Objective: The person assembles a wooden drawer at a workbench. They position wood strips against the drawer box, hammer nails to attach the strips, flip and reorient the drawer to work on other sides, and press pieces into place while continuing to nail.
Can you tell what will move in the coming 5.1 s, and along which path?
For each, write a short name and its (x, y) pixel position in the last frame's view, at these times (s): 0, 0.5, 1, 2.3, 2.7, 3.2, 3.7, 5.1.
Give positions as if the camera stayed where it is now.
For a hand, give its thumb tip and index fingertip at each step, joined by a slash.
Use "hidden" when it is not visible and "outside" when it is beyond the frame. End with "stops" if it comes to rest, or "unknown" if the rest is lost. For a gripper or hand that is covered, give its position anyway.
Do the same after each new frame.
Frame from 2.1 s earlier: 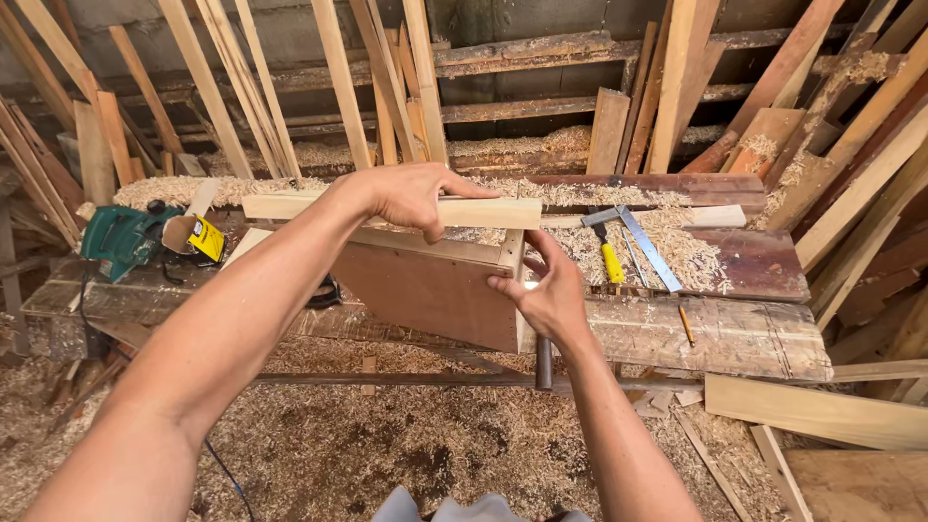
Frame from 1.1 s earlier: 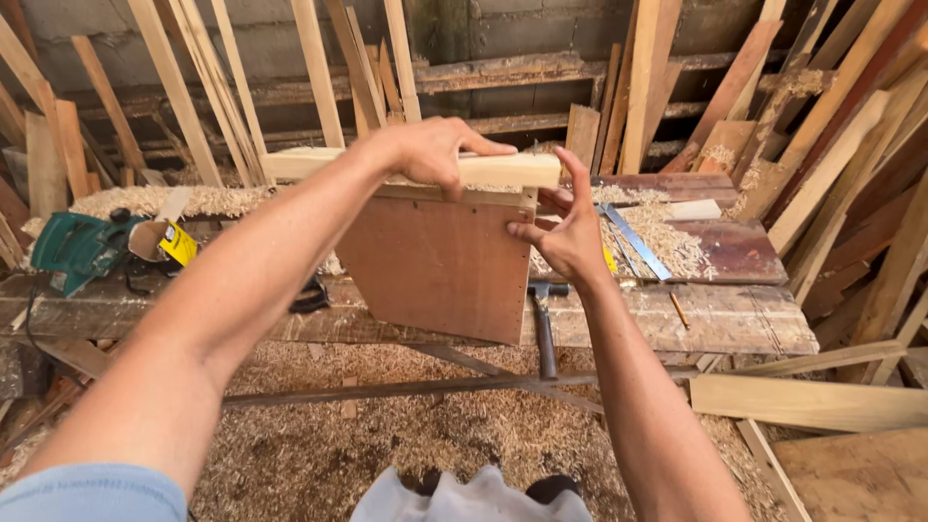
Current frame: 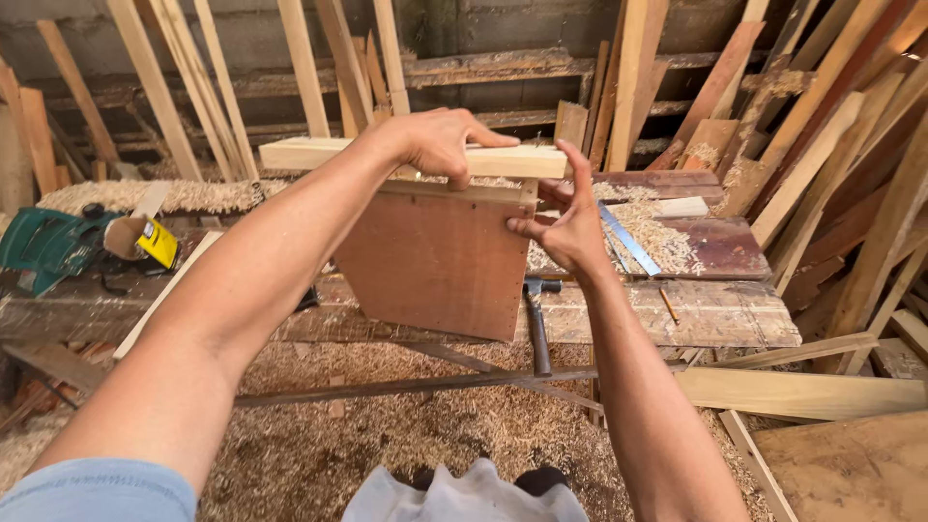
wooden drawer box: (438, 261) (438, 261) (435, 258) (482, 244) (471, 259) (448, 263) stops
pale drawer front board with nails: (413, 158) (413, 157) (414, 153) (463, 134) (460, 162) (433, 170) (420, 177) (434, 179)
claw hammer: (536, 326) (536, 326) (536, 326) (536, 326) (536, 326) (536, 326) (549, 314) (465, 32)
left hand: (455, 190)/(517, 145) (452, 190)/(516, 145) (453, 186)/(517, 143) (490, 164)/(550, 130) (485, 199)/(544, 145) (480, 221)/(527, 151) (461, 225)/(494, 150) (461, 229)/(481, 147)
right hand: (507, 225)/(559, 143) (510, 222)/(559, 141) (510, 218)/(555, 141) (543, 198)/(575, 132) (540, 219)/(577, 151) (555, 251)/(600, 193) (547, 345)/(552, 345) (514, 88)/(520, 51)

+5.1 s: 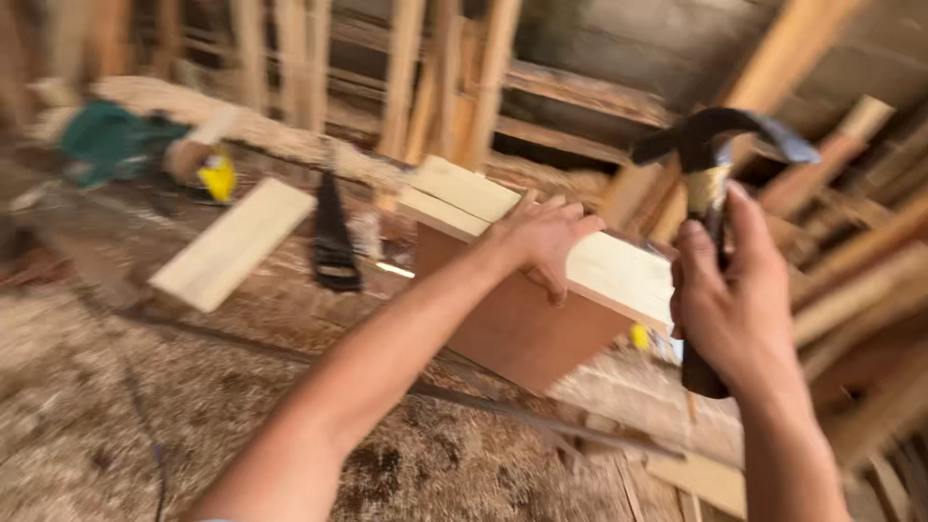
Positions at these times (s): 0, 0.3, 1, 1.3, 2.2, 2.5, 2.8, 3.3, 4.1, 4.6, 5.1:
wooden drawer box: (522, 326) (528, 322) (507, 325) (516, 324) (508, 325) (500, 340) (511, 342) (512, 328) (482, 319) (489, 283) (504, 308)
pale drawer front board with nails: (539, 244) (545, 243) (529, 239) (539, 240) (529, 244) (522, 260) (524, 271) (539, 262) (459, 430) (463, 362) (465, 363)
claw hammer: (706, 218) (603, 58) (598, 158) (919, 247) (720, 318) (683, 375) (588, 389) (575, 408) stops
left hand: (552, 305)/(595, 229) (527, 282)/(556, 218) (528, 284)/(557, 222) (526, 285)/(555, 216) (518, 287)/(551, 224) (520, 325)/(546, 236) (519, 322)/(541, 234) (454, 212)/(424, 143) (379, 317)/(375, 229) (404, 308)/(382, 285) (406, 321)/(399, 283)
right hand: (685, 230)/(701, 191) (604, 107)/(626, 37) (588, 176)/(617, 106) (863, 258)/outside (720, 326)/(756, 278) (677, 373)/(677, 386) (568, 406)/(593, 393) (650, 304)/(619, 287) (593, 399)/(617, 333) (546, 351)/(547, 337) (553, 372)/(555, 371)

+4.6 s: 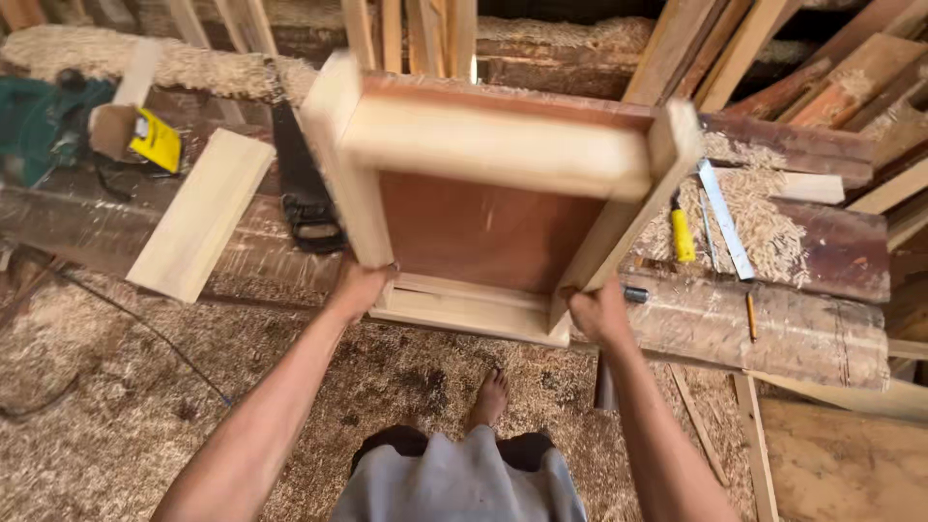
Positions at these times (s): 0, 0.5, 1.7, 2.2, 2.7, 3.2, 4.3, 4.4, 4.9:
wooden drawer box: (490, 215) (505, 244) (548, 259) (524, 254) (464, 253) (383, 360) (465, 361) (477, 346) (503, 360)
pale drawer front board with nails: (471, 312) (475, 310) (497, 320) (480, 325) (467, 320) (470, 300) (478, 292) stops
left hand: (397, 259)/(369, 234) (396, 281)/(385, 233) (403, 328)/(398, 316) (409, 323)/(381, 289) (373, 270)/(369, 266) (353, 342)/(351, 333) (395, 351)/(394, 348) (394, 341)/(394, 338) (400, 355)/(398, 353)
right hand: (565, 288)/(567, 271) (578, 303)/(581, 300) (603, 309)/(614, 305) (587, 312)/(595, 319) (548, 306)/(562, 285) (532, 365)/(550, 325) (549, 366)/(564, 340) (556, 364)/(569, 342) (571, 362)/(577, 356)

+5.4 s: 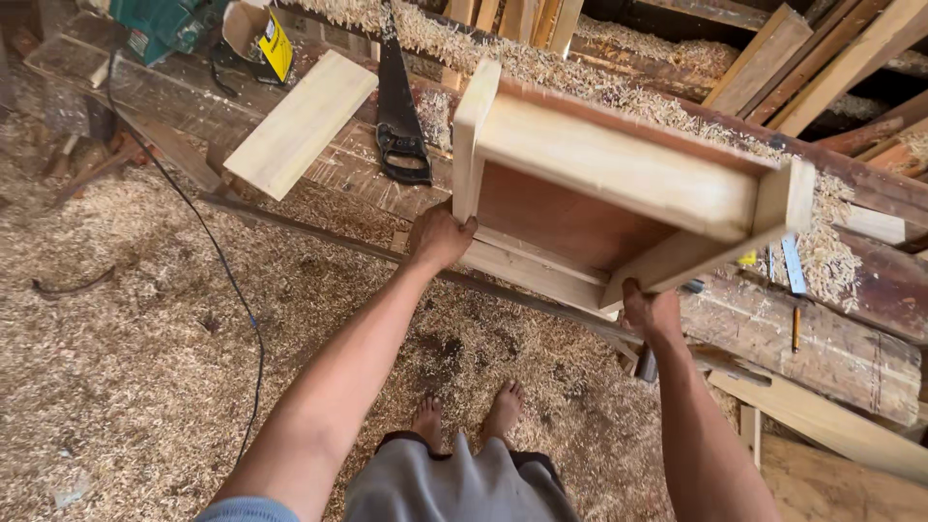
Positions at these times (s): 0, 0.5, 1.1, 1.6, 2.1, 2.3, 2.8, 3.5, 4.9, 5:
wooden drawer box: (587, 203) (588, 151) (591, 141) (573, 161) (575, 165) (575, 165) (575, 165) (575, 164) (569, 160) (567, 165)
pale drawer front board with nails: (534, 276) (534, 267) (537, 265) (547, 259) (551, 259) (541, 258) stops
claw hammer: (650, 355) (650, 355) (650, 355) (650, 355) (650, 355) (663, 312) (661, 317) (672, 310) (693, 174) (642, 149)
left hand: (474, 221)/(462, 221) (467, 210)/(457, 204) (460, 226)/(454, 219) (475, 222)/(469, 201) (485, 225)/(488, 193) (542, 274)/(539, 240) (556, 273)/(558, 251) (553, 279)/(566, 238) (612, 263)/(582, 274) (609, 268)/(580, 277)
right hand: (629, 281)/(632, 282) (623, 245)/(651, 225) (626, 229)/(643, 212) (621, 239)/(640, 227) (660, 264)/(654, 265) (650, 322)/(667, 321) (638, 351)/(654, 333) (648, 338)/(662, 322) (662, 206)/(666, 182) (622, 182)/(618, 160)

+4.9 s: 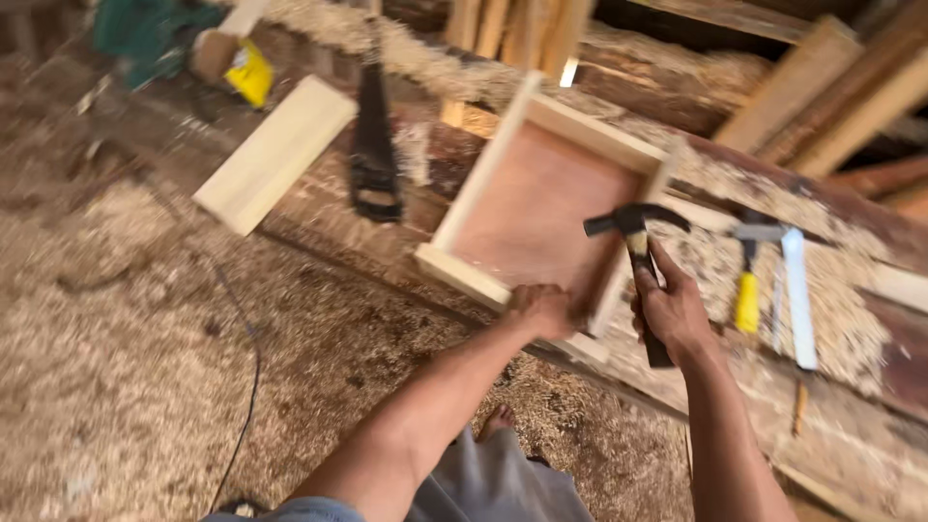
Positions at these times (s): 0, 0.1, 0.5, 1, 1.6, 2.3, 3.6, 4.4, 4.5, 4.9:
wooden drawer box: (548, 203) (545, 209) (564, 197) (562, 199) (550, 218) (550, 230) (572, 222) (572, 222) (572, 222) (529, 235)
pale drawer front board with nails: (508, 302) (512, 305) (526, 322) (519, 318) (503, 313) (491, 314) (512, 305) (557, 285) (556, 284) (587, 291)
claw hammer: (642, 268) (590, 238) (502, 246) (524, 243) (625, 321) (634, 320) (659, 350) stops
left hand: (591, 318)/(560, 324) (586, 323)/(557, 327) (588, 332)/(586, 316) (586, 335)/(591, 312) (528, 343)/(521, 301) (501, 340)/(510, 307) (512, 304)/(511, 290) (525, 260)/(545, 256) (522, 265)/(545, 266) (500, 309)/(520, 296)
right hand: (638, 269)/(648, 238) (593, 241)/(595, 212) (502, 250)/(500, 238) (536, 250)/(537, 234) (623, 330)/(616, 308) (620, 318)/(611, 310) (643, 349)/(656, 362) (558, 302)/(567, 294) (564, 305)/(573, 295) (604, 309)/(618, 291)

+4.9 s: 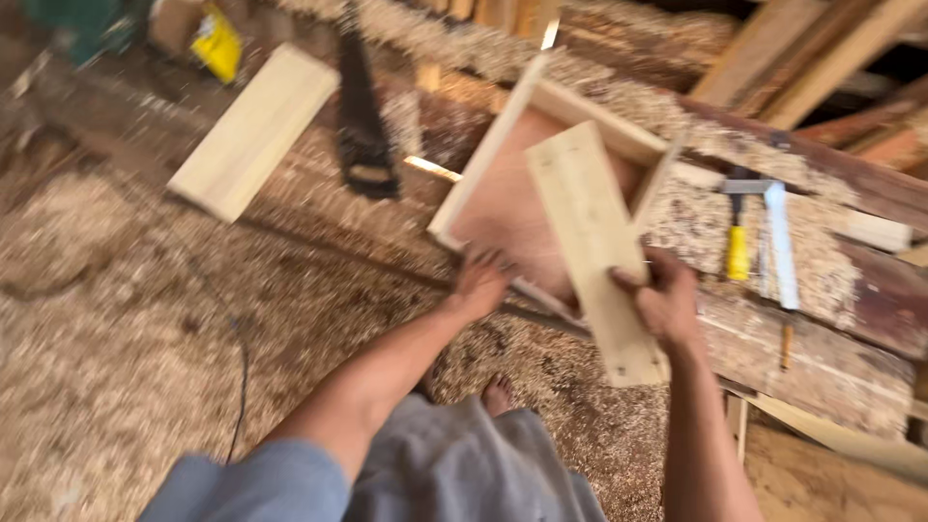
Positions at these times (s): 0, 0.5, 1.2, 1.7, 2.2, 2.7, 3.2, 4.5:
wooden drawer box: (529, 203) (564, 190) (610, 146) (576, 214) (568, 203) (572, 203) (584, 209) (564, 190)
pale drawer front board with nails: (597, 254) (582, 279) (816, 75) (698, 86) (653, 73) (632, 81) (625, 78) (620, 42)
left hand: (502, 279)/(521, 264) (512, 287)/(521, 269) (630, 160)/(586, 126) (652, 153)/(634, 95) (621, 160)/(616, 113) (614, 173)/(605, 136) (604, 181)/(583, 138) (621, 120)/(669, 16)
right hand: (617, 270)/(627, 251) (600, 288)/(615, 278) (856, 89)/(857, 94) (716, 37)/(719, 50) (656, 19)/(672, 31) (642, 31)/(657, 41) (640, 41)/(659, 29) (721, 180)/(818, 112)

